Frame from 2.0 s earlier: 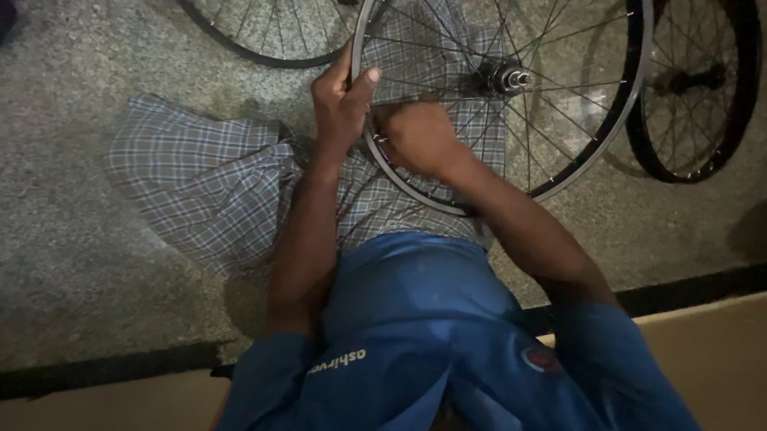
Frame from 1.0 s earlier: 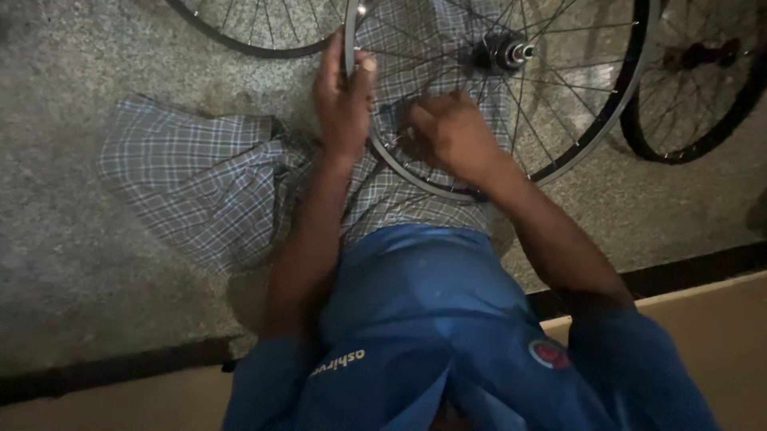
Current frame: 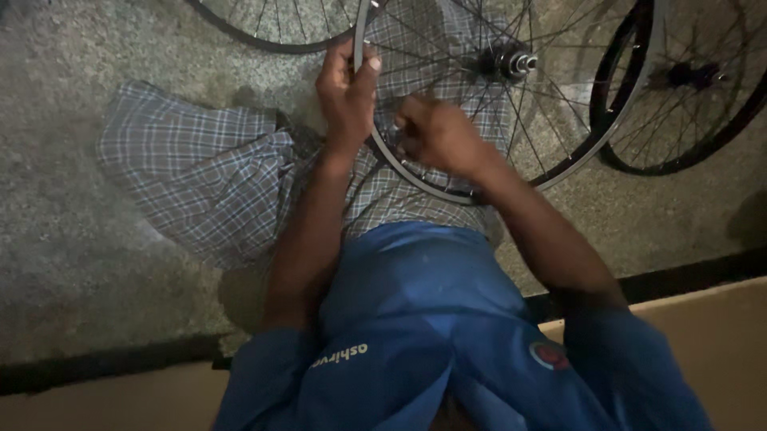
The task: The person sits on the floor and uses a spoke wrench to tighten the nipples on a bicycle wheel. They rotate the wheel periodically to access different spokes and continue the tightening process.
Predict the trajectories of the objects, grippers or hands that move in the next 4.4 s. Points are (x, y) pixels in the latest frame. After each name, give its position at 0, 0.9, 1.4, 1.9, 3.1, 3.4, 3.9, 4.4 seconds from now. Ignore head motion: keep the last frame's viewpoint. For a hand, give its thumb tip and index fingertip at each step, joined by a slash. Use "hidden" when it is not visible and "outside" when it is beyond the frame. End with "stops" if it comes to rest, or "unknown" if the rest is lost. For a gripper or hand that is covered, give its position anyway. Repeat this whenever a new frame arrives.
right hand: (404, 138)/(405, 122) (400, 139)/(398, 129) (403, 156)/(397, 136) (402, 151)/(403, 138) (409, 146)/(412, 138) (412, 157)/(392, 124) (402, 143)/(394, 126) (404, 142)/(398, 126)

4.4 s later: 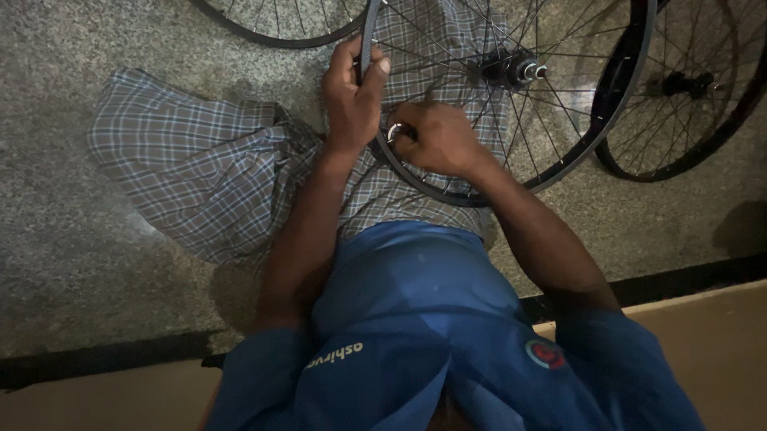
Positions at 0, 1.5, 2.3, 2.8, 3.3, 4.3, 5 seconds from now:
round metal spoke wrench: (398, 133) (403, 138) (418, 138) (401, 136) (408, 141) (433, 112) (404, 138)
left hand: (383, 62)/(378, 47) (392, 57)/(382, 33) (400, 53)/(388, 27) (393, 54)/(382, 24) (401, 58)/(386, 30) (382, 47)/(353, 2) (395, 43)/(390, 12)
right hand: (403, 140)/(398, 125) (407, 146)/(415, 129) (422, 138)/(419, 122) (404, 130)/(406, 120) (422, 158)/(408, 129) (437, 128)/(433, 110) (405, 138)/(397, 126)

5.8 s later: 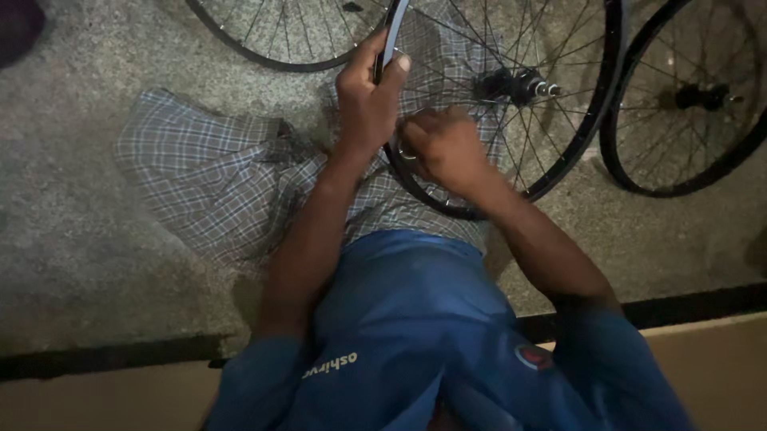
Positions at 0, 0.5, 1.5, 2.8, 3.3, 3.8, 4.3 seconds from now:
round metal spoke wrench: (407, 148) (418, 155) (398, 151) (411, 154) (404, 126) (391, 130) (395, 137)
left hand: (401, 63)/(394, 32) (400, 63)/(392, 31) (378, 71)/(372, 47) (400, 71)/(395, 43) (384, 79)/(379, 48) (378, 81)/(374, 56) (380, 86)/(371, 62)
right hand: (410, 157)/(411, 140) (426, 172)/(421, 150) (409, 164)/(393, 137) (412, 155)/(415, 143) (419, 147)/(410, 131) (399, 138)/(395, 128) (395, 139)/(393, 132)

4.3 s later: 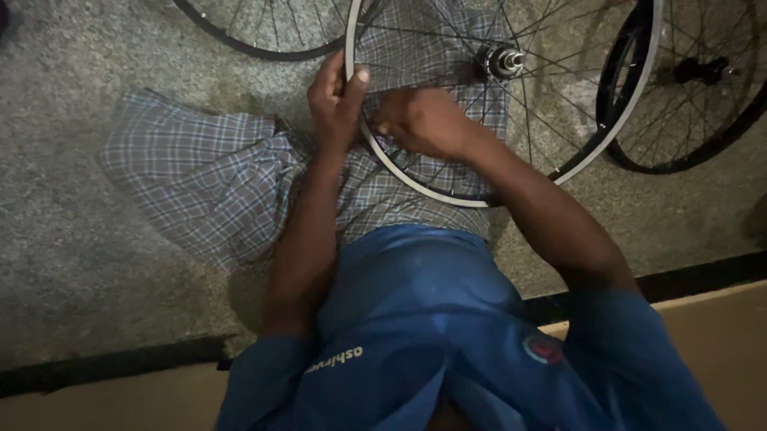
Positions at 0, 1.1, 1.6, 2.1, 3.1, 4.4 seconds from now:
right hand: (380, 129)/(378, 122) (384, 137)/(386, 127) (403, 147)/(381, 113) (394, 137)/(376, 106) (403, 141)/(386, 117) (390, 133)/(382, 115)

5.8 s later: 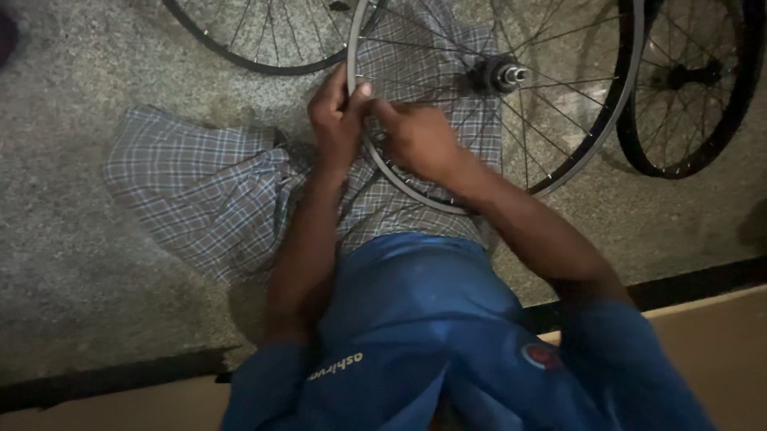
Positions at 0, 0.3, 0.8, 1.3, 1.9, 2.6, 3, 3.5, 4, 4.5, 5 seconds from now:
bicycle wheel with silver-sided black rim: (496, 74) (492, 80) (493, 81) (497, 70) (494, 73) (494, 77) (494, 77) (490, 77) (510, 88) (503, 117) (483, 146)
round metal spoke wrench: (378, 136) (376, 139) (374, 120) (404, 132) (384, 145) (391, 146) (387, 145) (381, 147) (390, 148) (393, 158) (400, 163)
left hand: (365, 85)/(354, 59) (362, 89)/(355, 64) (358, 59)/(343, 29) (370, 68)/(357, 33) (369, 72)/(352, 36) (368, 81)/(349, 42) (368, 79)/(351, 41) (364, 83)/(344, 45) (383, 85)/(367, 43) (393, 87)/(381, 55) (418, 97)/(410, 71)
right hand: (387, 135)/(373, 109) (377, 137)/(375, 123) (377, 126)/(377, 110) (411, 139)/(403, 125) (393, 146)/(392, 133) (396, 150)/(397, 135) (394, 154)/(395, 134) (391, 164)/(392, 154) (408, 172)/(413, 160) (402, 176)/(398, 161) (403, 171)/(402, 161)

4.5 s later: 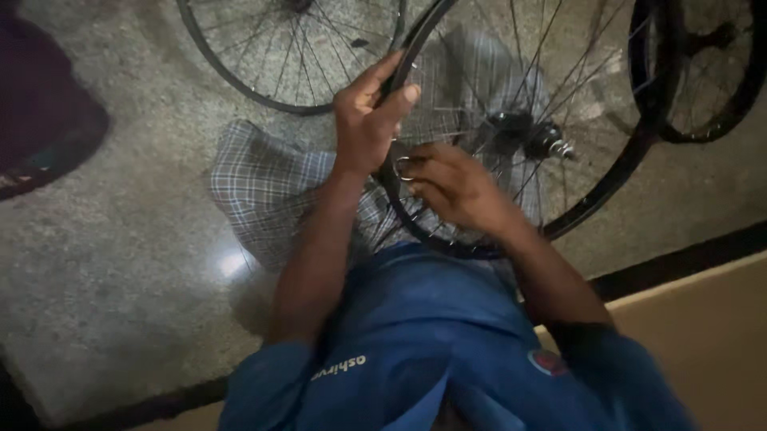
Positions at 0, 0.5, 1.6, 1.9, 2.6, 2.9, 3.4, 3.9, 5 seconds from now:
bicycle wheel with silver-sided black rim: (526, 135) (496, 156) (506, 115) (509, 118) (510, 115) (511, 114) (521, 106) (516, 97) (522, 123)
round metal spoke wrench: (406, 168) (409, 168) (414, 156) (416, 155) (408, 156) (407, 159) (449, 157) (428, 161) (428, 172)
left hand: (412, 92)/(401, 53) (433, 99)/(426, 68) (410, 80)/(402, 46) (411, 83)/(400, 45) (400, 87)/(386, 53) (403, 83)/(393, 49) (433, 102)/(412, 56) (417, 84)/(404, 43) (430, 98)/(425, 53)
right hand: (414, 188)/(411, 172) (411, 176)/(411, 166) (411, 162)/(407, 143) (412, 171)/(403, 146) (405, 158)/(408, 145) (410, 172)/(414, 156) (449, 171)/(453, 154) (434, 162)/(435, 152) (435, 181)/(429, 158)

